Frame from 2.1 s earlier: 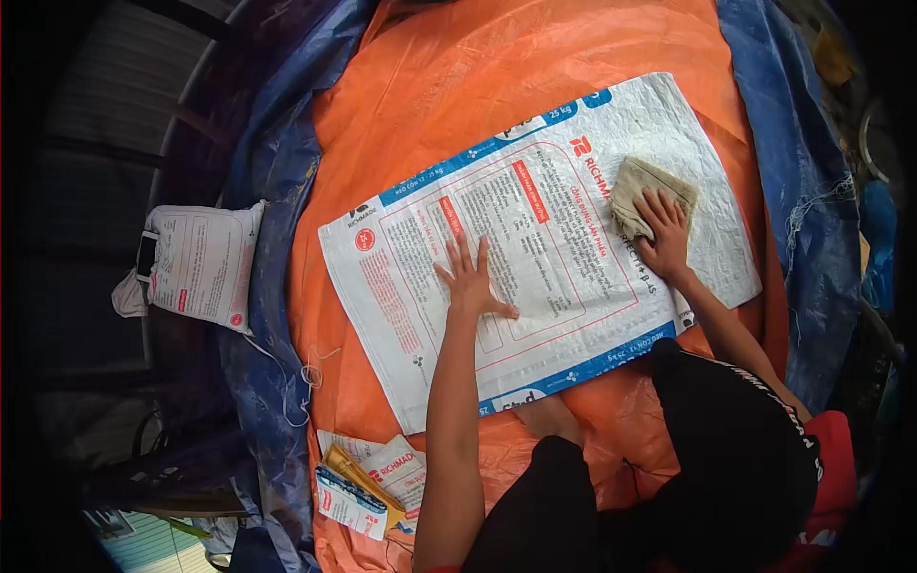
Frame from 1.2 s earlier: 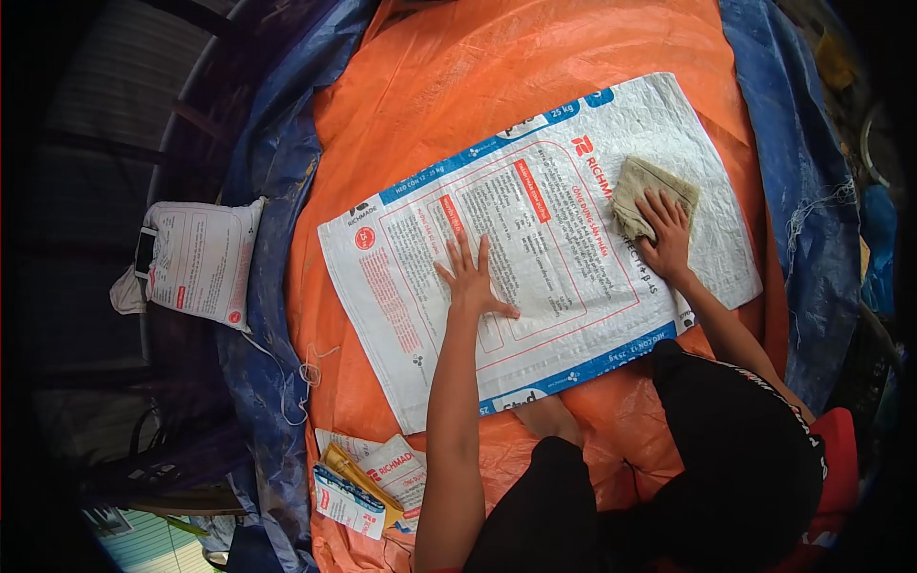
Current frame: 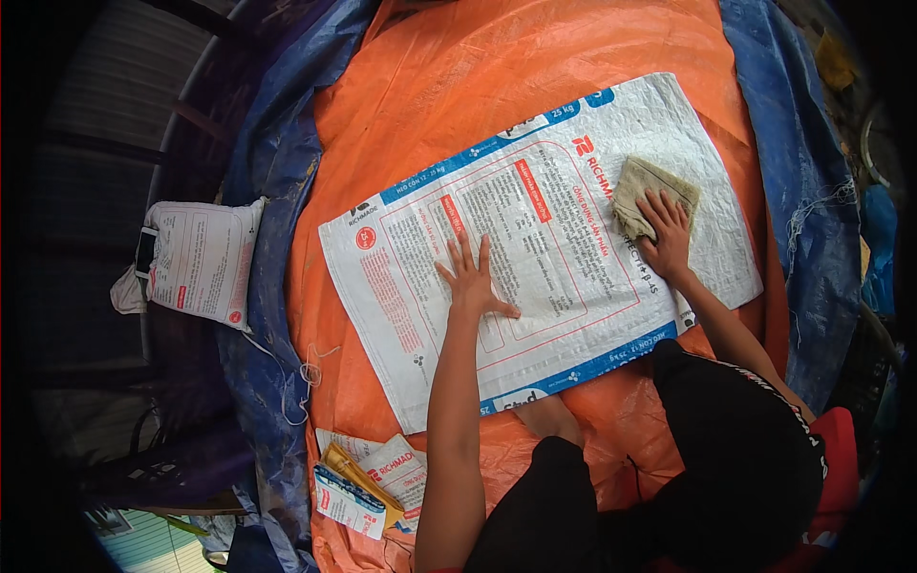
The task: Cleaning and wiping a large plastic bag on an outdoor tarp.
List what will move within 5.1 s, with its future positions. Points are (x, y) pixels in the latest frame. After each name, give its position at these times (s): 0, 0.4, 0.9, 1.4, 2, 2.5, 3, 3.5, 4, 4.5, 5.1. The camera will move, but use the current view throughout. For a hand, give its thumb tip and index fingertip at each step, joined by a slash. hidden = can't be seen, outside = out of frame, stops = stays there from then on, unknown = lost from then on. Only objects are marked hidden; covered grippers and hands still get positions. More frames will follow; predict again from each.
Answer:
folded beige cleaning cloth: hidden (655, 200) (609, 235) (569, 166) (632, 212) (567, 154) (640, 225) (548, 184) (643, 180) (646, 196) (646, 196)

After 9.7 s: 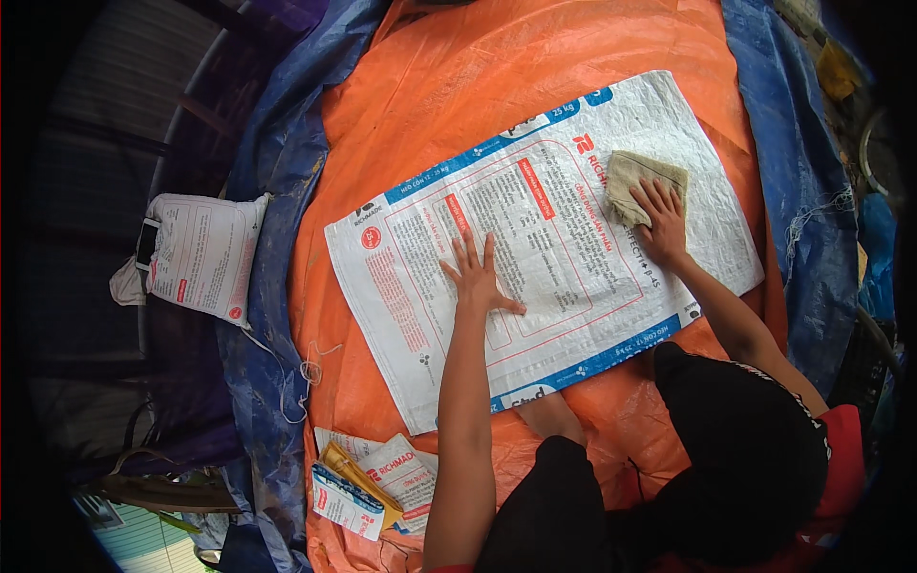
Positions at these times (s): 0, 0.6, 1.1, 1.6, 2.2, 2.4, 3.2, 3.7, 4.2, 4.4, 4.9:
folded beige cleaning cloth: (646, 192) (646, 192) (646, 191) (648, 191) (647, 192) (646, 192) (540, 306) (542, 304) (433, 375) (428, 377) (569, 320)
right hand: (644, 226)/(634, 188) (644, 227)/(634, 188) (644, 226)/(635, 187) (645, 226)/(635, 187) (645, 227)/(635, 189) (641, 226)/(633, 189) (557, 341)/(534, 307) (658, 274)/(672, 192) (652, 268)/(670, 184) stops

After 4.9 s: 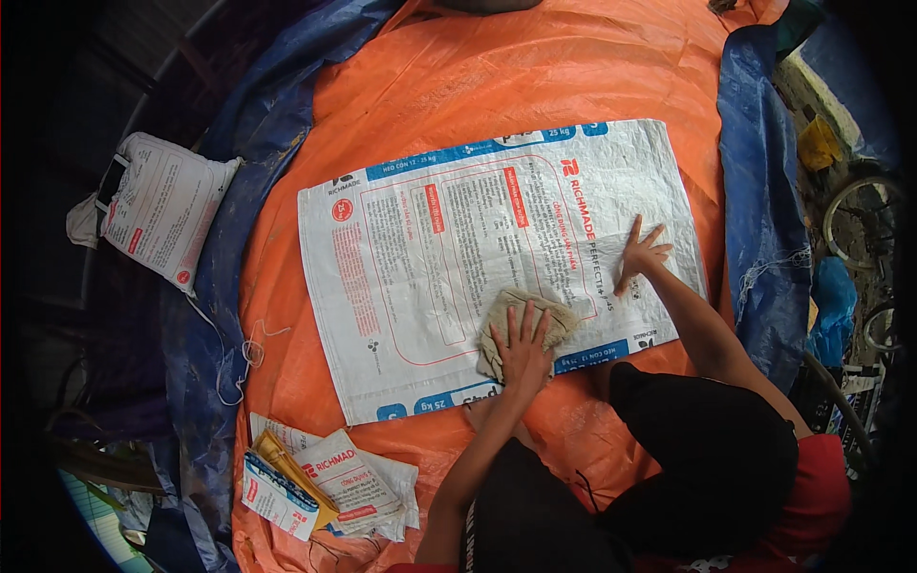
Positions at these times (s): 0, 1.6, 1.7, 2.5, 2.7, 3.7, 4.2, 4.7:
folded beige cleaning cloth: (526, 332) (354, 364) (355, 363) (465, 280) (372, 301) (363, 311) stops
left hand: (553, 348)/(546, 310) (375, 348)/(353, 327) (376, 347)/(354, 327) (502, 285)/(493, 251) (407, 291)/(385, 264) (393, 306)/(374, 280) (393, 306)/(373, 280) unknown

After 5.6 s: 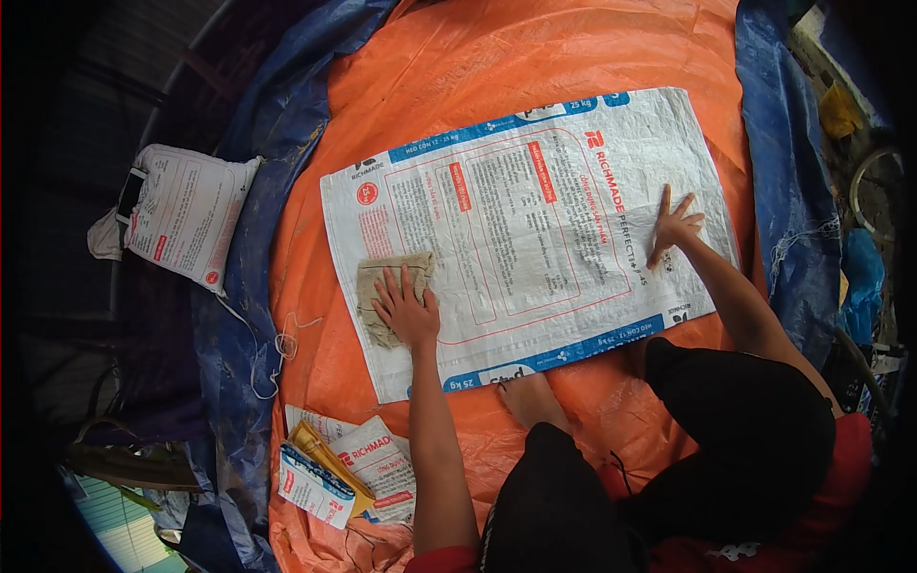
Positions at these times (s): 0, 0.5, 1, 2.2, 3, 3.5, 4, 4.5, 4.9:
folded beige cleaning cloth: (396, 298) hidden hidden (395, 296) (557, 285) (407, 344) (577, 316) (413, 358) (402, 368)

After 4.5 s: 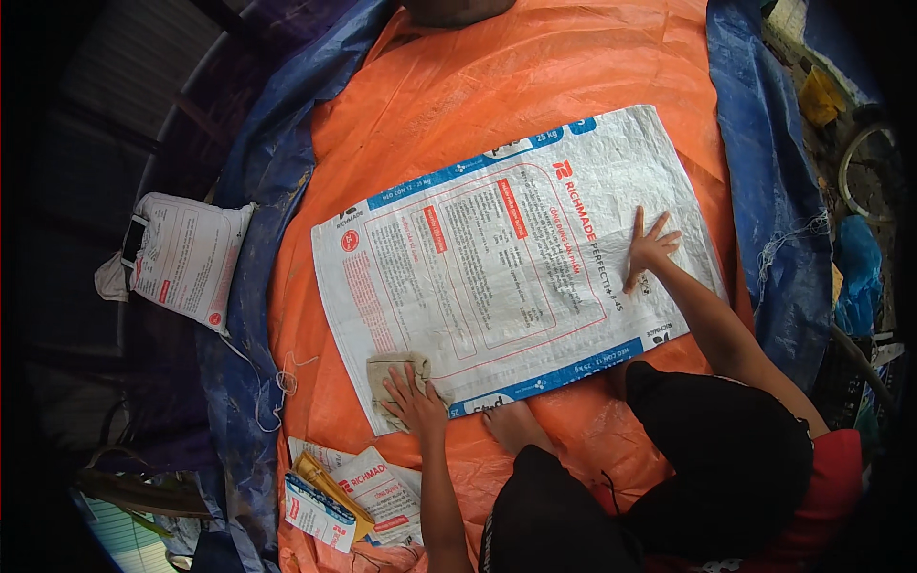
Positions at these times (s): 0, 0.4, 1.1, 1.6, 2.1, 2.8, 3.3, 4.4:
folded beige cleaning cloth: (403, 391) (393, 400) (405, 392) (405, 369) (405, 345) (406, 348) (464, 325) (401, 335)
left hand: (429, 383)/(407, 365) (417, 393)/(394, 379) (433, 384)/(415, 366) unknown

